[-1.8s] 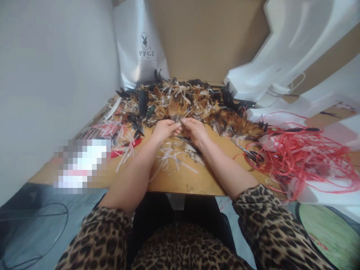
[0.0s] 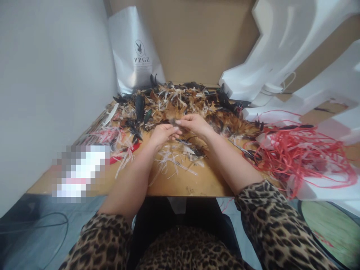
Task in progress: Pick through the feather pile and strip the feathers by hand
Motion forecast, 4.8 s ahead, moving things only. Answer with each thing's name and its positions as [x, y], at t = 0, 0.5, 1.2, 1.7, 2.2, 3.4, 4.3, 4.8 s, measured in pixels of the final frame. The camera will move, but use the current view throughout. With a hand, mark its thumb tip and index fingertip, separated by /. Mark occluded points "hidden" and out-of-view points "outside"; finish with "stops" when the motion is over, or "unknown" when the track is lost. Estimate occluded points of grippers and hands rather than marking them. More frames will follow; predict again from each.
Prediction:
bunch of brown feathers: [169, 116] [172, 114] [159, 110] [160, 111] [162, 110] [165, 112] [168, 113] [158, 109]
left hand: [180, 128]/[178, 131] [177, 126]/[177, 130] [167, 119]/[167, 121] [169, 120]/[169, 122] [170, 122]/[171, 122] [173, 124]/[174, 124] [176, 125]/[175, 127] [166, 119]/[166, 120]
right hand: [176, 122]/[180, 126] [171, 120]/[179, 126] [194, 113]/[192, 113] [182, 117]/[180, 116] [185, 108]/[186, 111] [176, 118]/[178, 119] [174, 121]/[176, 122] [179, 123]/[178, 123]

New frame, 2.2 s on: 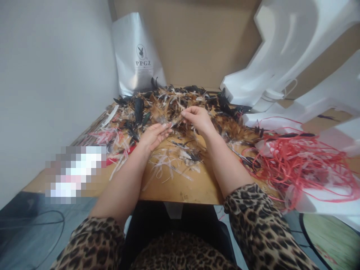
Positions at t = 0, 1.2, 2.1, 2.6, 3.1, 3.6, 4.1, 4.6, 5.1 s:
bunch of brown feathers: [159, 114] [162, 116] [165, 117] [155, 112] [152, 112] [153, 113] [152, 112] [152, 112] [156, 113]
left hand: [167, 126]/[167, 126] [169, 127]/[170, 127] [172, 129]/[172, 131] [162, 123]/[163, 123] [160, 122]/[161, 122] [160, 122]/[160, 123] [160, 122]/[160, 123] [160, 122]/[160, 122] [164, 124]/[165, 125]
right hand: [181, 113]/[183, 115] [172, 122]/[174, 123] [171, 125]/[173, 126] [177, 127]/[175, 127] [174, 129]/[172, 129] [176, 126]/[179, 128] [177, 124]/[177, 122] [169, 137]/[169, 138] [177, 130]/[176, 132]

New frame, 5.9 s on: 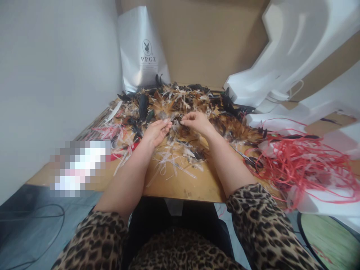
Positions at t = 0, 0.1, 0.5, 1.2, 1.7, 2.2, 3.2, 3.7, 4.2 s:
bunch of brown feathers: [161, 110] [161, 110] [167, 112] [166, 112] [158, 109] [158, 108] [178, 119] [178, 121] [163, 111]
left hand: [168, 121]/[169, 121] [168, 121]/[169, 121] [173, 125]/[175, 125] [173, 124]/[173, 125] [166, 118]/[166, 120] [166, 119]/[167, 120] [176, 130]/[174, 134] [178, 132]/[177, 135] [168, 122]/[168, 124]
right hand: [180, 122]/[182, 122] [178, 123]/[180, 123] [176, 121]/[178, 122] [179, 120]/[180, 122] [179, 128]/[180, 125] [181, 127]/[181, 127] [185, 130]/[184, 131] [186, 131]/[186, 132] [187, 114]/[187, 110]

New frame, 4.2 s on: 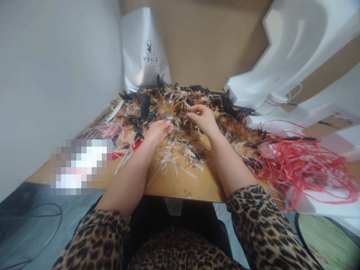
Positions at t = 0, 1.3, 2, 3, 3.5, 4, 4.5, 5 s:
bunch of brown feathers: [165, 111] [164, 108] [169, 111] [164, 109] [172, 112] [174, 114] stops
left hand: [170, 122]/[170, 124] [171, 120]/[170, 122] [176, 122]/[176, 124] [172, 121]/[173, 123] [179, 124]/[179, 126] [181, 127]/[181, 129] stops
right hand: [188, 114]/[189, 111] [184, 112]/[187, 116] [177, 118]/[179, 121] [187, 128]/[186, 130] [180, 120]/[183, 123] [180, 120]/[181, 123] [176, 122]/[183, 129] [176, 122]/[180, 128]

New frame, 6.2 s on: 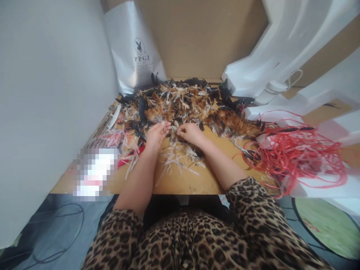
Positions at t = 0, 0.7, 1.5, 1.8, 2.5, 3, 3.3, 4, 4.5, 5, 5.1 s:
bunch of brown feathers: [156, 113] [159, 115] [169, 119] [170, 119] [174, 121] [161, 114] [161, 114] [167, 117] [160, 115] [162, 114] [163, 114]
left hand: [165, 123]/[167, 123] [168, 124]/[169, 125] [175, 129]/[175, 130] [176, 130]/[177, 131] [181, 134]/[179, 137] [169, 125]/[169, 126] [169, 124]/[169, 126] [175, 128]/[174, 130] [165, 125]/[166, 125] [169, 124]/[169, 126] [170, 125]/[171, 127]
right hand: [179, 133]/[179, 134] [183, 132]/[181, 132] [179, 130]/[179, 129] [182, 127]/[184, 129] [181, 128]/[183, 130] [180, 140]/[176, 138] [176, 141]/[173, 141] [182, 133]/[179, 133] [188, 125]/[184, 122] [184, 132]/[185, 129] [185, 131]/[184, 130]

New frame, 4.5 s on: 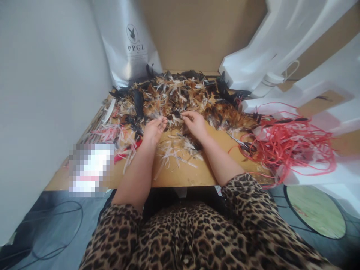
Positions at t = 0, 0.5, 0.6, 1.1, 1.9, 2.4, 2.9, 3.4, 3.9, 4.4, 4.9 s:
bunch of brown feathers: [156, 107] [158, 106] [160, 107] [161, 107] [161, 110] [167, 111] [169, 110] [159, 107] [169, 112] [171, 112] [172, 109]
single brown feather: hidden hidden hidden hidden hidden hidden hidden [170, 134] [175, 127] [176, 124] hidden
left hand: [162, 118]/[163, 118] [166, 117]/[167, 119] [168, 118]/[168, 120] [172, 119]/[170, 121] [168, 119]/[170, 118] [176, 122]/[175, 125] [174, 121]/[173, 124] [169, 119]/[169, 121] [174, 124]/[173, 126] [174, 124]/[172, 127] [173, 120]/[173, 124]
right hand: [185, 117]/[181, 115] [182, 126]/[182, 122] [182, 125]/[182, 123] [181, 127]/[179, 128] [176, 119]/[176, 120] [177, 121]/[178, 122] [176, 122]/[177, 123] [177, 135]/[176, 137] [182, 131]/[181, 130] [180, 127]/[181, 126] [174, 122]/[176, 122]

